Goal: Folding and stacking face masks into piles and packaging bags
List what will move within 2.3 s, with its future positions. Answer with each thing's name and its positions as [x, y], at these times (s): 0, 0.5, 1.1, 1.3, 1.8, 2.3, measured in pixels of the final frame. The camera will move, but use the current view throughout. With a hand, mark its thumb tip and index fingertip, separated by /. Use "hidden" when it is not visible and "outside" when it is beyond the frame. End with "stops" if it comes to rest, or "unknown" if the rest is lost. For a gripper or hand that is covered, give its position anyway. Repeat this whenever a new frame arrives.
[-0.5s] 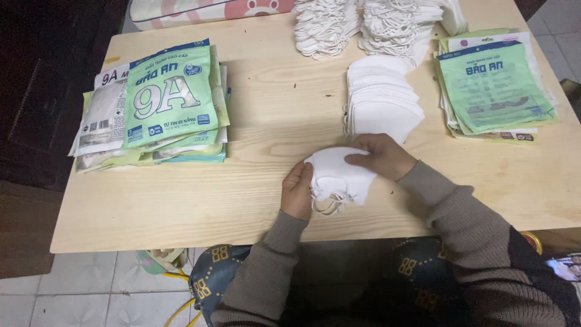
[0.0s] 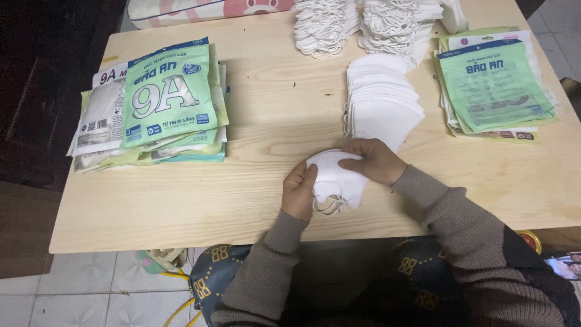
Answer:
white folded face mask: [383, 122] [379, 126] [376, 131] [375, 129] [349, 175] [347, 180]
right hand: [340, 163]/[342, 157] [384, 130]/[391, 100] [393, 123]/[392, 119] [395, 115]/[397, 114] [352, 155]/[354, 151] [348, 158]/[351, 154]

